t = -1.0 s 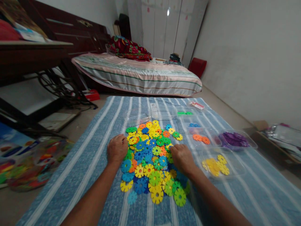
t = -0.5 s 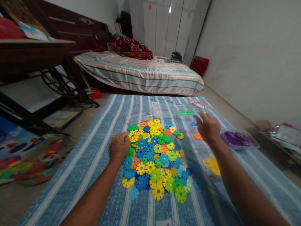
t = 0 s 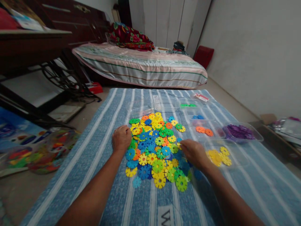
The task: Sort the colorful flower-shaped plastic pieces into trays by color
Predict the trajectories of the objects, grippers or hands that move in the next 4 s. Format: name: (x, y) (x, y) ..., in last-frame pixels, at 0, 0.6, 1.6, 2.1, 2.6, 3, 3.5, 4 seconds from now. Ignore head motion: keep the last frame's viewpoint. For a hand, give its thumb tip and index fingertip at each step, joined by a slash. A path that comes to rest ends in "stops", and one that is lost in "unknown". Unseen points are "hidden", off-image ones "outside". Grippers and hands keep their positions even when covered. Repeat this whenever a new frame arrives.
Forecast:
right hand: (182, 146)/(179, 147) (188, 155)/(184, 157) (167, 159)/(164, 159) (160, 155)/(160, 157) (175, 125)/(175, 128) (187, 119)/(186, 122) (178, 158)/(177, 162) (166, 159)/(167, 156)

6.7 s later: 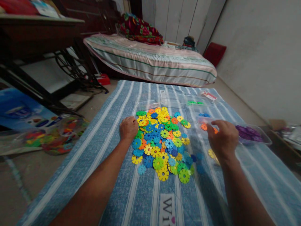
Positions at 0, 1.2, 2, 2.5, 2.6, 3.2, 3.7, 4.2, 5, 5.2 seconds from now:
orange flower-shaped piece: hidden (160, 150) (162, 155) (205, 128) hidden hidden hidden hidden hidden hidden
right hand: (207, 124)/(207, 127) (159, 153)/(161, 148) (165, 154)/(165, 156) (206, 125)/(207, 125) (197, 134)/(196, 135) (182, 157)/(179, 159) (164, 176)/(163, 163) (169, 162)/(166, 160) (200, 157)/(200, 156) (176, 170)/(174, 163)

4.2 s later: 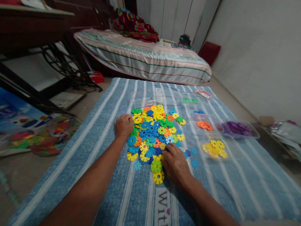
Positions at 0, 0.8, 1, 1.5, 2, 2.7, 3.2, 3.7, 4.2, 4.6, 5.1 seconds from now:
yellow flower-shaped piece: (159, 177) (159, 177) (159, 177) (159, 177) (159, 177) (159, 177) (159, 177) (160, 178) (194, 150) hidden hidden
yellow flower-shaped piece: hidden hidden hidden hidden (173, 157) (194, 144) hidden hidden hidden hidden hidden
right hand: (164, 159)/(161, 156) (194, 152)/(194, 151) (171, 165)/(169, 159) (172, 165)/(172, 158) (172, 162)/(172, 155) (193, 149)/(195, 140) (179, 164)/(176, 161) (158, 178)/(160, 171) (198, 151)/(199, 154) (186, 155)/(184, 152) (181, 161)/(177, 162)

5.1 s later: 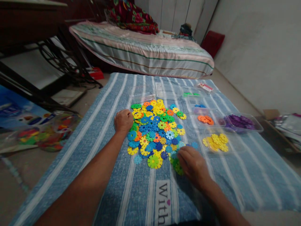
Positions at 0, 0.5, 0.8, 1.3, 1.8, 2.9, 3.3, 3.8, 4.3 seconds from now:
yellow flower-shaped piece: hidden (174, 148) (174, 148) (174, 148) (174, 148) (182, 143) (209, 143) hidden hidden
yellow flower-shaped piece: hidden hidden hidden (181, 148) (220, 136) hidden hidden hidden hidden
right hand: (180, 154)/(176, 156) (180, 148)/(182, 145) (183, 151)/(178, 148) (183, 146)/(180, 150) (217, 133)/(215, 133) (183, 146)/(183, 148) (203, 139)/(202, 138) (165, 154)/(167, 151) (166, 150)/(166, 147)

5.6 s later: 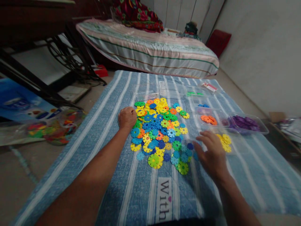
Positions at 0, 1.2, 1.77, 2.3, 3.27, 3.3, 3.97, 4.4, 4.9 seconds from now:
yellow flower-shaped piece: (159, 163) (161, 164) (178, 139) hidden hidden hidden hidden hidden hidden
yellow flower-shaped piece: hidden hidden (168, 149) (168, 149) (173, 144) (176, 142) hidden hidden hidden
right hand: (196, 142)/(195, 140) (159, 159)/(162, 159) (183, 140)/(182, 142) (192, 140)/(192, 140) (176, 144)/(174, 147) (178, 143)/(176, 146) (174, 149)/(170, 149) (161, 152)/(161, 150) (161, 150)/(160, 149)

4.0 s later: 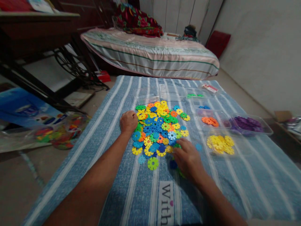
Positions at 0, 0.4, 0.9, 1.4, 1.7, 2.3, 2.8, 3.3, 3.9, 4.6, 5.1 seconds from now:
yellow flower-shaped piece: (161, 153) (161, 153) (161, 151) (187, 144) (221, 138) hidden hidden hidden hidden hidden hidden
yellow flower-shaped piece: hidden hidden hidden hidden hidden (183, 132) (183, 132) (219, 132) hidden hidden hidden
dark blue flower-shaped piece: hidden hidden hidden (173, 164) (173, 164) (173, 164) (173, 164) (173, 164) (173, 164) (171, 168) (167, 169)
right hand: (175, 152)/(172, 152) (163, 155)/(162, 153) (162, 153)/(162, 152) (193, 146)/(191, 148) (221, 135)/(222, 136) (184, 135)/(184, 136) (187, 134)/(185, 139) (224, 132)/(220, 136) (187, 150)/(187, 142) (184, 150)/(182, 145) (175, 152)/(172, 148)

